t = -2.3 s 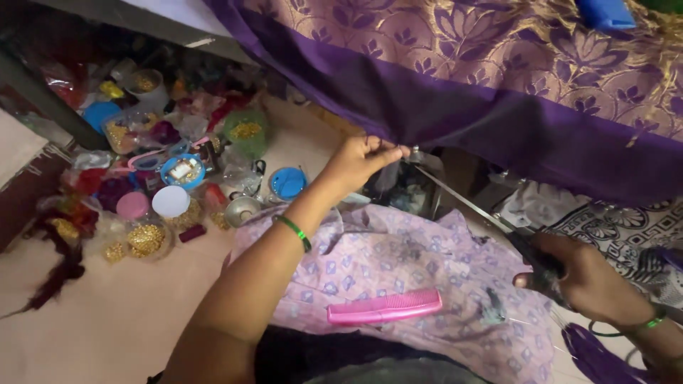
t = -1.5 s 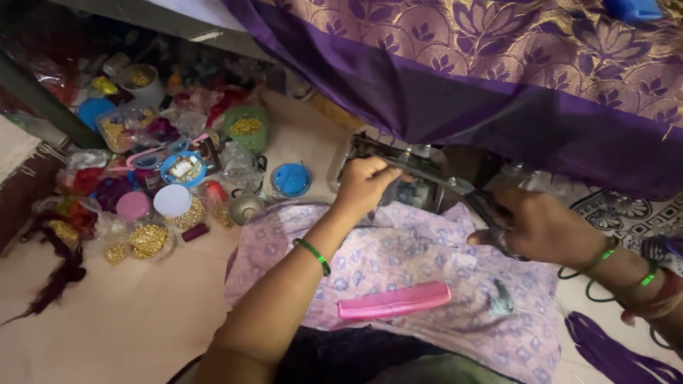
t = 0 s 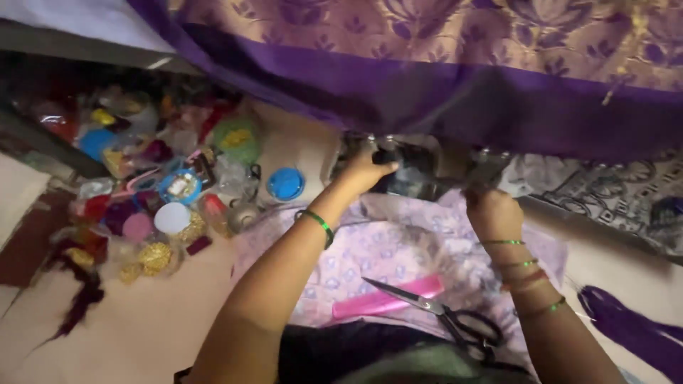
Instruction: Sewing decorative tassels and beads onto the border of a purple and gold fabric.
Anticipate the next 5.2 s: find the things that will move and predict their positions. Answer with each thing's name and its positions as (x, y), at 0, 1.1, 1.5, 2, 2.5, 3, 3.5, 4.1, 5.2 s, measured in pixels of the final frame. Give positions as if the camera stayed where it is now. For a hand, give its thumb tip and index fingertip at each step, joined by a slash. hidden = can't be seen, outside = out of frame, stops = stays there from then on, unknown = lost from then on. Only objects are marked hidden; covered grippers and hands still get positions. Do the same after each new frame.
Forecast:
black-handled scissors: (438, 309) (438, 309) (438, 309) (438, 309) (438, 309) (438, 309) (438, 309) (455, 319) (481, 219)
long grey-blue thread bundle: hidden (488, 223) (482, 234) (474, 248) (483, 263) (483, 257) (519, 282) (553, 307) (553, 307)
left hand: (398, 170)/(394, 158) (461, 248)/(457, 252) (462, 250)/(469, 213) (435, 272)/(437, 270) (382, 143)/(385, 158) (395, 152)/(404, 162) (386, 143)/(382, 145) (381, 140)/(385, 150) (386, 155)/(379, 156)
right hand: (468, 191)/(475, 195) (527, 203)/(529, 199) (503, 224)/(502, 214) (555, 208)/(548, 209) (511, 229)/(510, 226) (515, 233)/(514, 230) (643, 289)/(644, 280) (490, 356)/(473, 326) (512, 252)/(505, 234)

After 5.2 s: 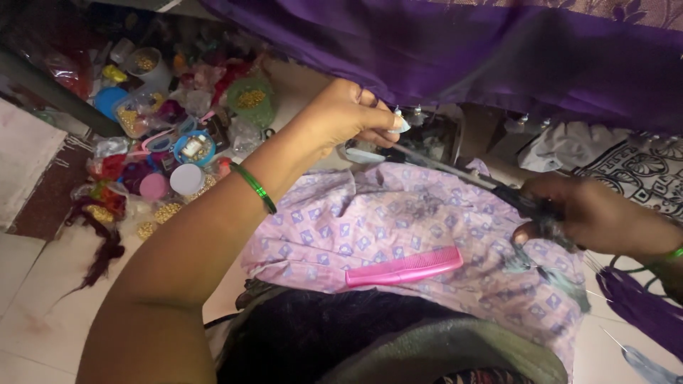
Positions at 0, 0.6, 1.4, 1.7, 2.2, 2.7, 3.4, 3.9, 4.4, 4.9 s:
black-handled scissors: (502, 192) (493, 202) (495, 315) (499, 329) stops
left hand: (400, 120)/(392, 121) (393, 117)/(389, 120) (357, 60)/(390, 115) (350, 65)/(413, 101) (356, 64)/(380, 104) (401, 91)/(397, 90) (408, 139)/(415, 136) (404, 183)/(414, 186) (358, 109)/(367, 115) (359, 87)/(390, 127)
right hand: (533, 229)/(526, 210) (517, 247)/(517, 223) (504, 325)/(485, 300) (497, 315)/(484, 287) (509, 349)/(501, 318) (514, 352)/(498, 313) (600, 289)/(603, 280) (557, 289)/(546, 280) (547, 293)/(538, 283) (544, 302)/(539, 281)

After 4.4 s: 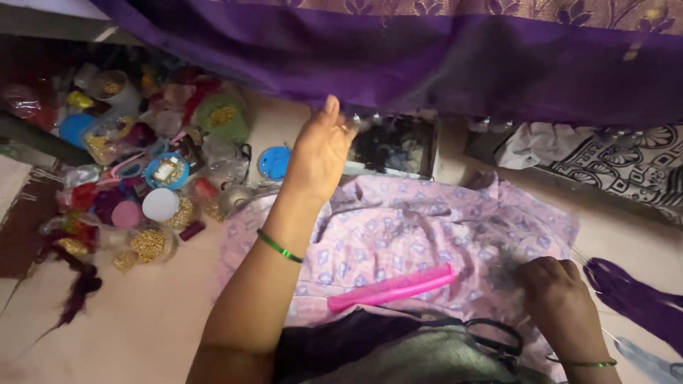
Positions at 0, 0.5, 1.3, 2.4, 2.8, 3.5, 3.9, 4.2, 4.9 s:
short grey-blue thread bundle: (504, 271) (504, 271) (504, 271) (504, 271) (504, 271) (504, 271) (504, 271) (512, 254) hidden
left hand: (322, 115)/(333, 120) (314, 95)/(349, 134) (341, 115)/(355, 105) (451, 259)/(446, 290) (460, 259)/(443, 297) (414, 214)/(426, 222) (434, 231)/(445, 241) (436, 236)/(446, 246) (445, 243)/(454, 253)
right hand: (526, 285)/(517, 276) (525, 294)/(519, 274) (536, 272)/(535, 258) (393, 322)/(411, 256) (401, 335)/(416, 258) outside (575, 288)/(570, 270) (559, 276)/(553, 262) outside

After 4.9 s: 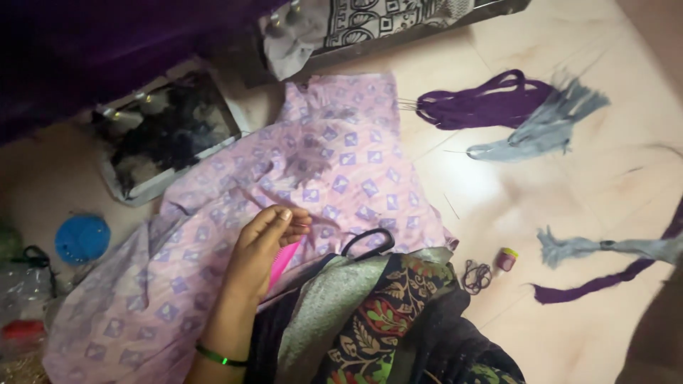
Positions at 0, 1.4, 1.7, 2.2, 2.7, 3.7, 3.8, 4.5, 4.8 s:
pink comb: (284, 259) (284, 259) (284, 259) (284, 259) (284, 259) (284, 259) (284, 259) (269, 276) (278, 202)
purple thread bundle with needle: hidden hidden hidden (376, 132) (354, 85) (279, 81) (296, 83) (13, 182) outside
left hand: (286, 217)/(302, 217) (280, 214)/(291, 222) (343, 250)/(320, 184) (271, 249)/(267, 255) (229, 147)/(232, 128) outside outside outside outside

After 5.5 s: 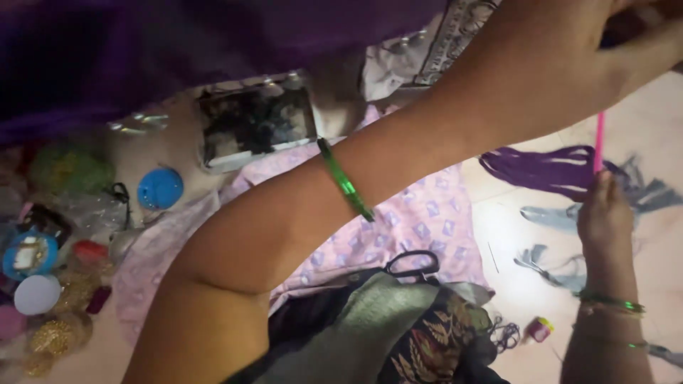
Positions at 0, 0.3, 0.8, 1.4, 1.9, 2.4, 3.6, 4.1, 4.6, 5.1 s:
pink comb: (600, 149) (594, 168) (508, 151) (446, 161) (442, 157) (403, 185) (479, 184) (356, 279) stops
purple thread bundle with needle: (438, 170) (492, 171) (409, 203) (389, 211) (386, 209) (379, 212) (374, 214) (314, 232) (461, 149) (603, 122)
left hand: outside/(679, 34) (421, 172)/(430, 162) (343, 237)/(351, 243) (311, 233)/(318, 241) (298, 231)/(302, 240) (292, 234)/(298, 240) (280, 238)/(287, 244) (309, 215)/(311, 215) (428, 200)/(420, 207) (390, 128)/(378, 93)
right hand: (599, 176)/(591, 177) (583, 187)/(586, 188) (511, 185)/(504, 191) (470, 195)/(474, 184) (469, 198)/(469, 185) (446, 229)/(440, 213) (499, 220)/(502, 207) (443, 242)/(432, 220) (568, 68)/(561, 61) (649, 67)/(627, 71)

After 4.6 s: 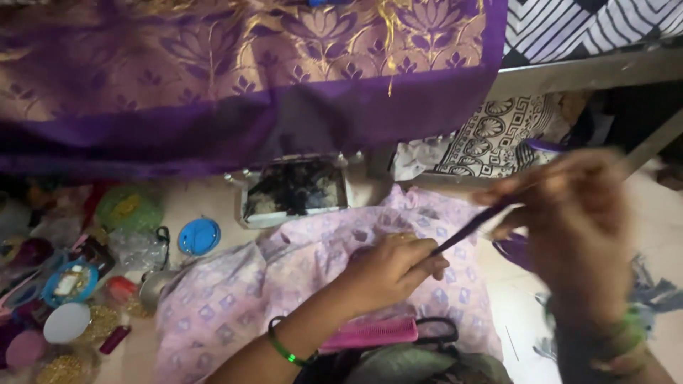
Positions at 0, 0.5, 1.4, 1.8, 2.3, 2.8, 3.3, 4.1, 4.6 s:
purple thread bundle with needle: (472, 226) (595, 216) (464, 202) (462, 201) (454, 198) (446, 193) (442, 211) (554, 114) (570, 125)
purple and gold fabric: (251, 80) (251, 80) (294, 93) (294, 97) (289, 93) (277, 95) (270, 95) (272, 101) (258, 101)
left hand: (442, 266)/(435, 273) (411, 201)/(402, 172) (439, 203)/(437, 199) (439, 203)/(439, 199) (443, 204)/(442, 201) (443, 201)/(441, 192) (449, 183)/(458, 185) (447, 186)/(453, 201) (442, 186)/(445, 201)
right hand: (552, 176)/(547, 170) (627, 177)/(611, 178) (472, 194)/(458, 181) (470, 191)/(458, 179) (461, 192)/(457, 181) (474, 182)/(475, 182) (475, 180)/(479, 174) outside unknown

